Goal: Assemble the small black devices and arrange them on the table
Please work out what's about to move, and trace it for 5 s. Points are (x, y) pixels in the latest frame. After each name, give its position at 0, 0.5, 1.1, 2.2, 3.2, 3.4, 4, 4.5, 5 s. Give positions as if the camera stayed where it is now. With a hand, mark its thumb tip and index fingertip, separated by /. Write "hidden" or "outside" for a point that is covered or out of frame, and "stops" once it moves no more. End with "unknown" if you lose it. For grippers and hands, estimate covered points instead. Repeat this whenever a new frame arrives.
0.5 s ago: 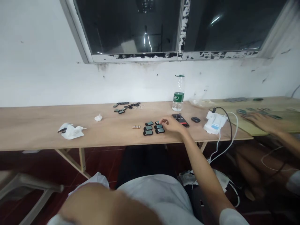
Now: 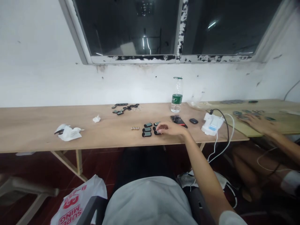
small black device with gray-green face: (158, 132) (158, 132) (158, 133) (153, 127) (160, 130) (159, 135) stops
right hand: (159, 132)/(156, 132) (161, 128)/(158, 128) (159, 134)/(161, 133) (153, 126)/(153, 124) (160, 130)/(161, 128) (160, 133)/(162, 131) (160, 129)/(162, 129) (164, 127)/(163, 127) (160, 125)/(160, 124)

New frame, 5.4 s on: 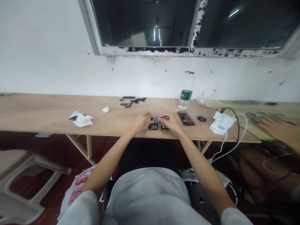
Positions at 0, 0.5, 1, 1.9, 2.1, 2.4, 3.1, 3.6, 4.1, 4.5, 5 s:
small black device with gray-green face: (157, 120) (156, 119) (155, 120) (166, 122) (165, 122) hidden hidden hidden hidden hidden hidden
small black device with gray-green face: (153, 127) (153, 127) (153, 127) (153, 127) (153, 127) (152, 127) (154, 122) (154, 119) (153, 121) (153, 124) (154, 127)
tiny metallic piece: hidden hidden hidden (140, 121) (140, 121) (140, 121) hidden hidden (149, 120) hidden hidden
left hand: (153, 121)/(154, 119) (153, 121)/(154, 119) (153, 123)/(152, 118) (142, 122)/(142, 119) (142, 122)/(141, 120) (141, 122)/(140, 121) (152, 121)/(153, 120) (152, 120)/(155, 118) (151, 124)/(151, 119) (153, 127)/(153, 122) (153, 130)/(153, 128)
right hand: (158, 118)/(158, 118) (157, 118)/(158, 118) (156, 119)/(157, 118) (169, 120)/(167, 120) (165, 118)/(164, 117) (154, 128)/(153, 129) (156, 123)/(154, 122) (155, 117)/(155, 117) (153, 119)/(152, 119) (154, 121)/(153, 121) (157, 123)/(154, 124)

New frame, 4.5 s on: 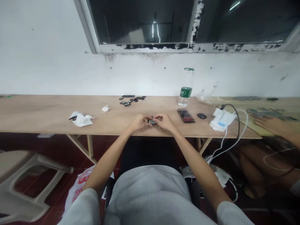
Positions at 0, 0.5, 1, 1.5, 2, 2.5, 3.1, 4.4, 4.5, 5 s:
left hand: (153, 125)/(153, 120) (153, 128)/(153, 126) (141, 121)/(142, 117) (142, 120)/(142, 120) (149, 117)/(151, 115) (150, 117)/(152, 115) (152, 120)/(153, 116) (145, 120)/(145, 119) (144, 120)/(145, 119) (145, 116)/(146, 115)

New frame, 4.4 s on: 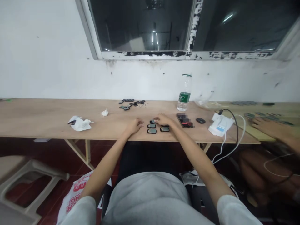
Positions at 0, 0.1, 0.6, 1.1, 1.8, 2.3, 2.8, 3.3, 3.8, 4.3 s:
left hand: (144, 125)/(144, 123) (144, 125)/(144, 123) (145, 121)/(145, 119) (146, 121)/(147, 119) (147, 121)/(145, 118) (152, 132)/(153, 128) (153, 132)/(155, 128) (154, 132)/(154, 129) (155, 132)/(154, 130) (153, 127)/(154, 122)
right hand: (154, 121)/(154, 122) (153, 123)/(154, 124) (149, 119)/(149, 119) (148, 119)/(147, 120) (151, 117)/(150, 118) (155, 118)/(155, 119) (164, 131)/(163, 129) (165, 126)/(163, 125) (165, 123)/(161, 124) (165, 122)/(161, 121)

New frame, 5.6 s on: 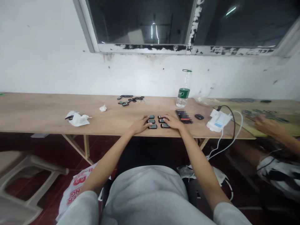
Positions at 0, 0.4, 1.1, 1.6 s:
left hand: (152, 123)/(151, 118) (151, 123)/(151, 118) (143, 120)/(143, 121) (144, 113)/(144, 121)
right hand: (163, 119)/(159, 118) (163, 117)/(160, 117) (163, 120)/(165, 120) (162, 120)/(166, 119)

